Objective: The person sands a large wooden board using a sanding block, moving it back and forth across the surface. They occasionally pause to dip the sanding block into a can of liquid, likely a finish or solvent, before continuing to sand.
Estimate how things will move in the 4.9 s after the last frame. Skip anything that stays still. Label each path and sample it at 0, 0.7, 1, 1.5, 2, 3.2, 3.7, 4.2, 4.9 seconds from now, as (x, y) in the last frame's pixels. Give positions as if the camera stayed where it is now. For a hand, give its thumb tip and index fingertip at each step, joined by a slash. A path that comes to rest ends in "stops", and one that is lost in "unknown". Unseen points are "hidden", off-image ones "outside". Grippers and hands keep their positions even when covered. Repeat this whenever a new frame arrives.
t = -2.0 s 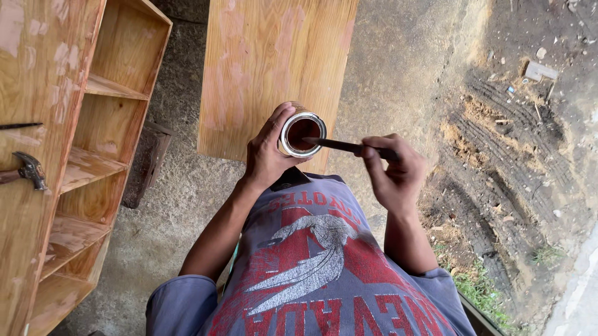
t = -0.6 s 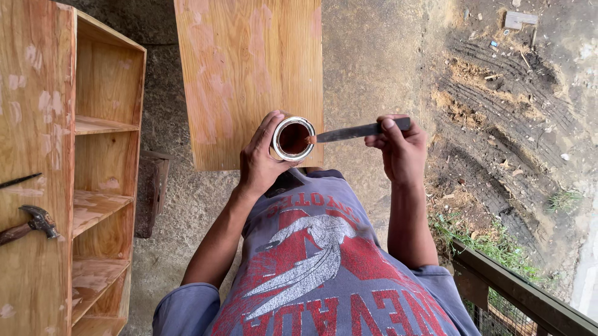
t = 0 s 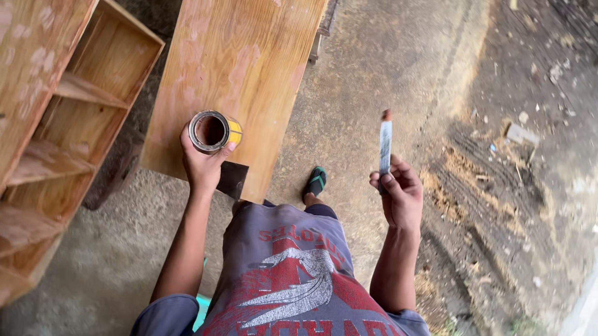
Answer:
small yellow and brown can of wood filler: (214, 132) (221, 111) (219, 60) (221, 27) (221, 27) (221, 27) (221, 27) (216, 26) (210, 25)
narrow knife with dark handle: (385, 152) (419, 111) (440, 53) outside outside outside hidden hidden (205, 57)
flat dark metal scraper (sanding block): (232, 179) (232, 179) (232, 179) (232, 179) (329, 154) (338, 14) outside (286, 5) outside
left hand: (234, 141)/(198, 119) (241, 120)/(207, 114) (241, 73)/(205, 68) (232, 72)/(201, 79) (284, 52)/(277, 55) outside (220, 43)/(223, 53) (227, 24)/(225, 48) (215, 17)/(209, 41)
right hand: (389, 176)/(392, 159) (423, 127)/(419, 121) (442, 64)/(440, 57) outside outside outside outside outside outside

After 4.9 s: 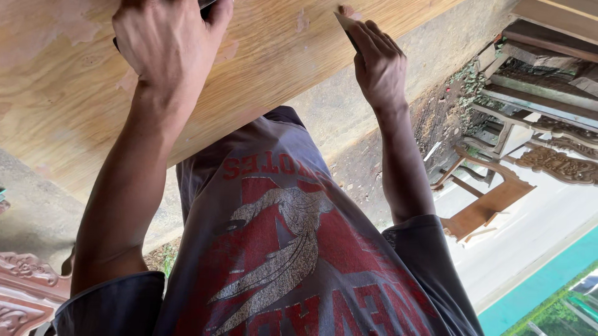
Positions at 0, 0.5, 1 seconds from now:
narrow knife with dark handle: (159, 24) (180, 16) (201, 8)
flat dark metal scraper (sanding block): (350, 32) (354, 39) (367, 29)
right hand: (362, 34)/(351, 25) (356, 32)/(341, 31) (380, 33)/(363, 24)

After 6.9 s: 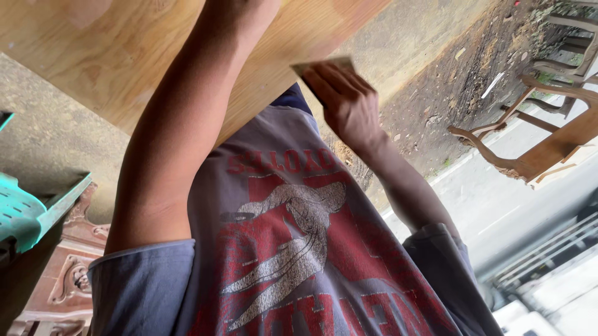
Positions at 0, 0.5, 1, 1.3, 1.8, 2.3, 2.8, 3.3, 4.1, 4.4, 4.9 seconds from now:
flat dark metal scraper (sanding block): (322, 75) (346, 37) (362, 15) (370, 46) (459, 90) (516, 51) outside outside outside outside outside
right hand: (326, 68)/(311, 63) (361, 41)/(344, 30) (358, 44)/(349, 15) (370, 74)/(361, 34) (455, 101)/(464, 80) (512, 61)/(525, 41) outside outside outside outside outside

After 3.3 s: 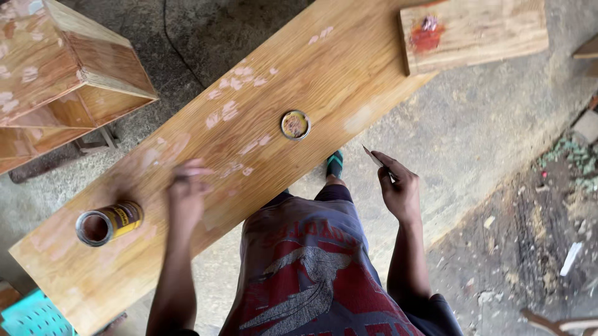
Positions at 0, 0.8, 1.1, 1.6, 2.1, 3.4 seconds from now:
small yellow and brown can of wood filler: (109, 223) (109, 223) (109, 223) (121, 217) (114, 218) (200, 177)
narrow knife with dark handle: (187, 175) (307, 92) (162, 192) (128, 208) (101, 221) (188, 167)
flat dark metal scraper (sanding block): (378, 162) (454, 107) (422, 95) (355, 124) (314, 176) (344, 159)
left hand: (192, 172)/(197, 163) (313, 96)/(307, 86) (181, 180)/(159, 179) (153, 190)/(116, 191) (130, 217)/(87, 222) (199, 165)/(198, 148)
right hand: (384, 169)/(378, 153) (458, 116)/(458, 97) (431, 102)/(423, 84) (360, 132)/(351, 116) (320, 184)/(312, 168) (348, 166)/(350, 154)

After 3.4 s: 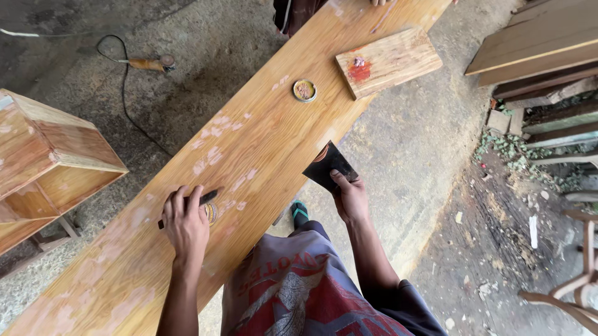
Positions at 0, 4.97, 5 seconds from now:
narrow knife with dark handle: (192, 207) (156, 224) (156, 224)
flat dark metal scraper (sanding block): (329, 168) (271, 213) (271, 211)
right hand: (334, 173)/(333, 163) (282, 210)/(262, 209) (285, 210)/(263, 208)

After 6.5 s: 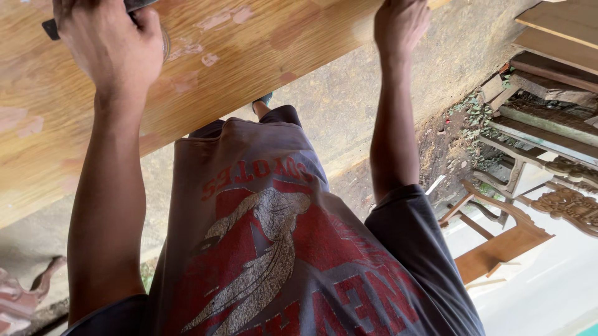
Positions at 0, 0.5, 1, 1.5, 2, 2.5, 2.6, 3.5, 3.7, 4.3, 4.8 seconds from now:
small yellow and brown can of wood filler: (161, 43) hidden hidden hidden (147, 38) (173, 176) (174, 197) (171, 260) (150, 256) (81, 282) (9, 248)
narrow knife with dark handle: (103, 11) (100, 9) outside (130, 4) outside (128, 175) (141, 200) (150, 266) (127, 260) (53, 287) outside
flat dark metal scraper (sanding block): hidden (364, 2) (259, 98) (288, 171) (340, 159) (361, 163) (356, 158) (255, 168) (227, 190) (219, 172) (239, 143)
left hand: (123, 20)/(120, 14) (125, 15)/(118, 7) (141, 0)/outside (150, 8)/outside (161, 41)/outside (176, 179)/(129, 176) (178, 200)/(138, 202) (170, 257)/(150, 268) (149, 255)/(127, 263) (89, 288)/(44, 285) (29, 251)/outside
right hand: outside (370, 11)/(355, 3) (269, 112)/(252, 89) (283, 175)/(281, 154) (340, 171)/(343, 153) (363, 170)/(363, 154) (359, 164)/(358, 148) (258, 174)/(251, 159) (232, 196)/(226, 181) (227, 178)/(221, 164) (245, 151)/(243, 133)

